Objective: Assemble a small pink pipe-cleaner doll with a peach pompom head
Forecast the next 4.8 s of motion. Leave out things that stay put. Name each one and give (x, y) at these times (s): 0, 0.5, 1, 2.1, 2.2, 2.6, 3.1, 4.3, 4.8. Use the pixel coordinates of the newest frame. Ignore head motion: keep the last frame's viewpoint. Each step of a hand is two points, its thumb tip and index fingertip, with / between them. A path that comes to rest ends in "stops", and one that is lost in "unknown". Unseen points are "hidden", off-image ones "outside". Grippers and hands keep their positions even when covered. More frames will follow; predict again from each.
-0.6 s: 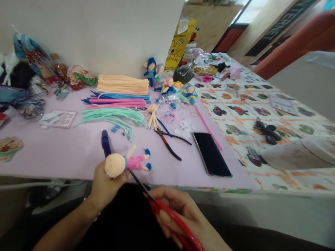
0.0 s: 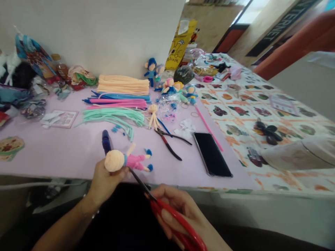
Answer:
left hand: (127, 166)/(128, 166) (127, 166)/(126, 163) (129, 163)/(125, 159) (130, 167)/(126, 160) (130, 167)/(126, 160) (130, 168)/(127, 162) (127, 161)/(127, 158) (126, 154)/(128, 158) (129, 157)/(129, 159)

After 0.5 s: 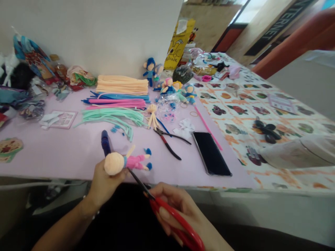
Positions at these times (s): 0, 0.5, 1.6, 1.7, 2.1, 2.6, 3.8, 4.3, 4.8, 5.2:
left hand: (127, 166)/(125, 163) (128, 163)/(124, 159) (129, 167)/(125, 160) (129, 167)/(125, 160) (129, 168)/(127, 162) (126, 161)/(126, 158) (125, 154)/(127, 158) (128, 157)/(128, 159) (127, 159)/(126, 161) (127, 163)/(124, 162)
right hand: (157, 205)/(147, 198) (158, 206)/(151, 196) (162, 206)/(151, 197) (162, 206)/(151, 196) (159, 203)/(149, 197) (161, 204)/(151, 196) (159, 204)/(150, 196) (157, 201)/(151, 195) (157, 201)/(149, 194) (159, 199)/(151, 192)

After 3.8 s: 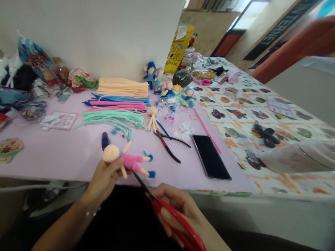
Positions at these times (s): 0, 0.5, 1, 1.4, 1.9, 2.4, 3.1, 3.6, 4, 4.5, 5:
red-handled scissors: (160, 204) (160, 203) (160, 203) (161, 202) (165, 199) (160, 204) (160, 205) (159, 202) (160, 205) stops
left hand: (125, 156)/(127, 160) (128, 159)/(128, 161) (127, 162)/(126, 163) (127, 165)/(124, 164) (127, 164)/(124, 164) (127, 168)/(130, 162) (129, 168)/(129, 173) (127, 169)/(127, 172) (128, 169)/(133, 169) (129, 168)/(129, 173) (128, 168)/(128, 174)
right hand: (158, 207)/(149, 199) (156, 204)/(150, 197) (156, 204)/(148, 197) (158, 201)/(151, 195) (169, 193)/(158, 198) (162, 201)/(148, 198) (163, 201)/(148, 198) (160, 198)/(147, 197) (163, 201)/(148, 200) stops

